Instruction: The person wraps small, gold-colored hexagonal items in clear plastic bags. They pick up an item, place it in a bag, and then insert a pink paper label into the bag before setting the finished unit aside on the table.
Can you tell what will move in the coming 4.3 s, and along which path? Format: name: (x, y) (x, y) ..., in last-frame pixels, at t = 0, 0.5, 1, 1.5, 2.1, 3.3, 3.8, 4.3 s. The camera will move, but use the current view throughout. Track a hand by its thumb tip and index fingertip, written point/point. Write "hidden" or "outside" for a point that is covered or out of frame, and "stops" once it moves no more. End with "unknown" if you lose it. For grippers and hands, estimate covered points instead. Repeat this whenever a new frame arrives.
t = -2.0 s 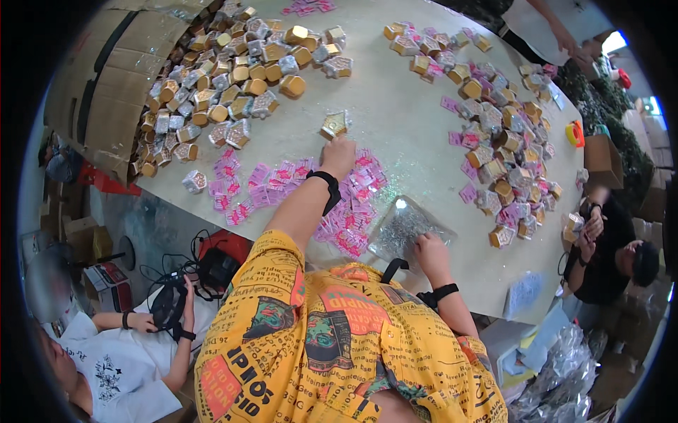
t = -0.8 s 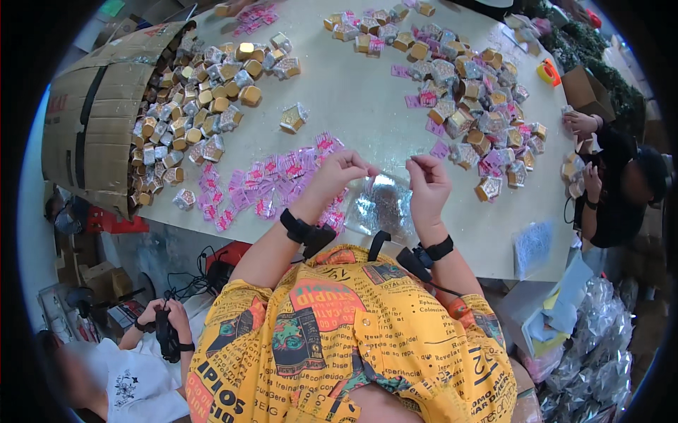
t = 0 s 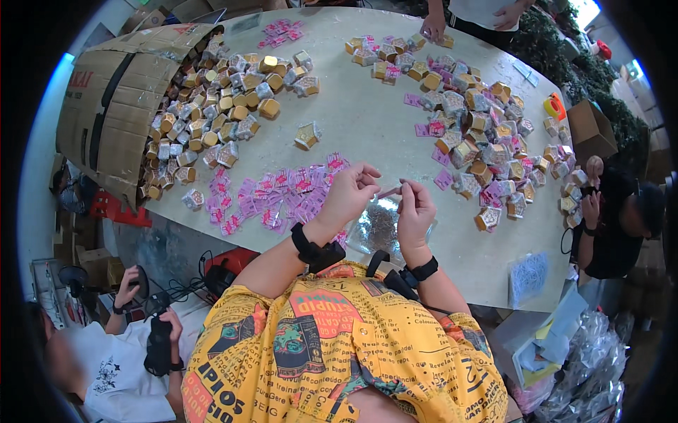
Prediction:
gold and silver house-shaped ornament: (307, 135) (307, 135) (307, 135) (310, 130) (337, 144) (341, 153) stops
pink paper label: (388, 192) (378, 213) (376, 202) (374, 192) hidden hidden hidden hidden
left hand: (379, 186)/(378, 176) (369, 203)/(382, 192) (355, 202)/(354, 202) (332, 149)/(321, 129) (333, 153)/(333, 136) (346, 173)/(341, 144) stops
right hand: (401, 189)/(401, 182) (379, 199)/(374, 196) (369, 209)/(369, 204) (373, 207)/(375, 202) (380, 163)/(381, 160) (366, 164)/(369, 162) stops

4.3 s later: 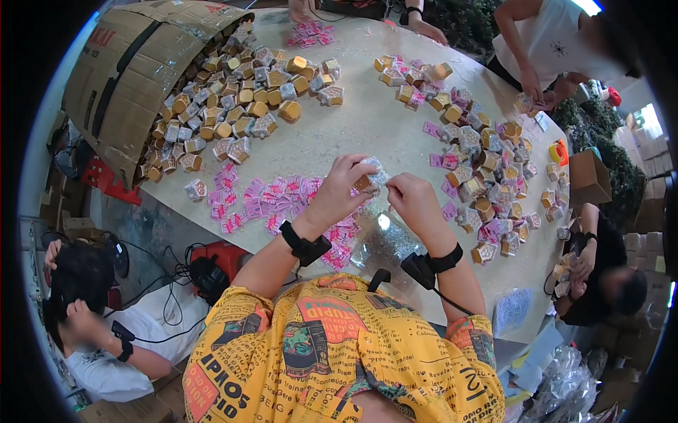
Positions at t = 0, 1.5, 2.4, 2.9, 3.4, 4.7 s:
pink paper label: hidden hidden (363, 201) (382, 219) (401, 231) (400, 236)
left hand: (369, 194)/(374, 169) (348, 203)/(348, 187) (372, 205)/(368, 198) (386, 211)/(389, 213) (400, 225)/(409, 220) (394, 230)/(393, 227)
right hand: (391, 190)/(392, 187) (395, 258)/(398, 251) (409, 265)/(411, 264) (423, 256)/(424, 257) (418, 242)/(417, 240) (409, 231)/(408, 228)

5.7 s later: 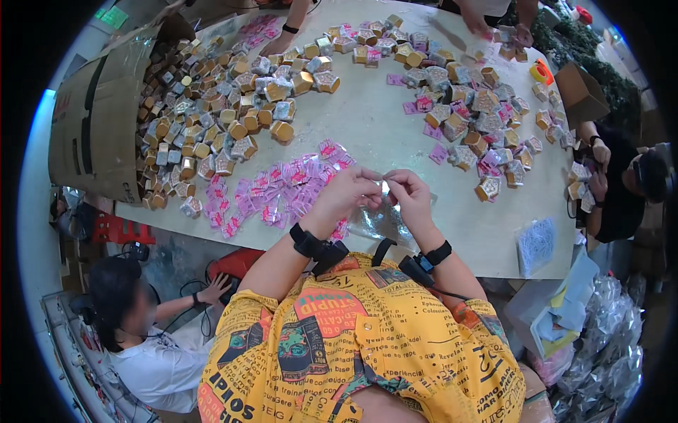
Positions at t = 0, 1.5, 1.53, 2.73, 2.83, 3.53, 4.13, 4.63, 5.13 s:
gold and silver house-shaped ornament: (282, 131) (282, 131) (282, 131) (282, 131) (282, 131) (314, 142) (340, 144) stops
left hand: (377, 184)/(381, 183) (351, 172)/(350, 172) (350, 171)/(349, 172) (352, 163)/(349, 170) (329, 141)/(319, 142) (311, 155)/(304, 132) (335, 159)/(336, 131) stops
right hand: (390, 183)/(388, 181) (366, 174)/(365, 173) (365, 173)/(364, 172) (364, 170)/(362, 167) (369, 168)/(367, 165) (377, 147)/(376, 145) (375, 144)/(371, 140) (375, 149)/(369, 145) (377, 151)/(371, 146)

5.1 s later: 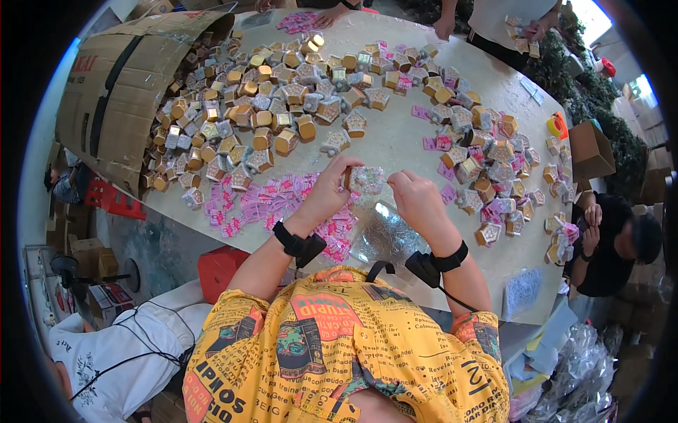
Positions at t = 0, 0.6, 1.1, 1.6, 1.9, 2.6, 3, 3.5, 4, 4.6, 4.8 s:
gold and silver house-shaped ornament: (364, 180) (397, 179) (422, 204) (414, 205) (412, 212) (394, 206) (392, 206) (392, 209) (463, 191) hidden hidden
left hand: (350, 189)/(361, 165) (353, 191)/(364, 169) (354, 204)/(370, 185) (352, 207)/(367, 190) (358, 217)/(368, 197) (363, 218)/(371, 196) (361, 219)/(371, 196) (366, 224)/(372, 202) (371, 203)/(373, 182) (344, 176)/(345, 164) (342, 172)/(342, 167)
right hand: (398, 189)/(393, 183) (390, 190)/(391, 186) (390, 203)/(393, 207) (386, 211)/(392, 212) (384, 214)/(392, 215) (397, 211)/(396, 219) (393, 213)/(393, 220) (390, 216)/(391, 223) (462, 194)/(460, 200) (394, 254)/(396, 246) (401, 253)/(402, 250)

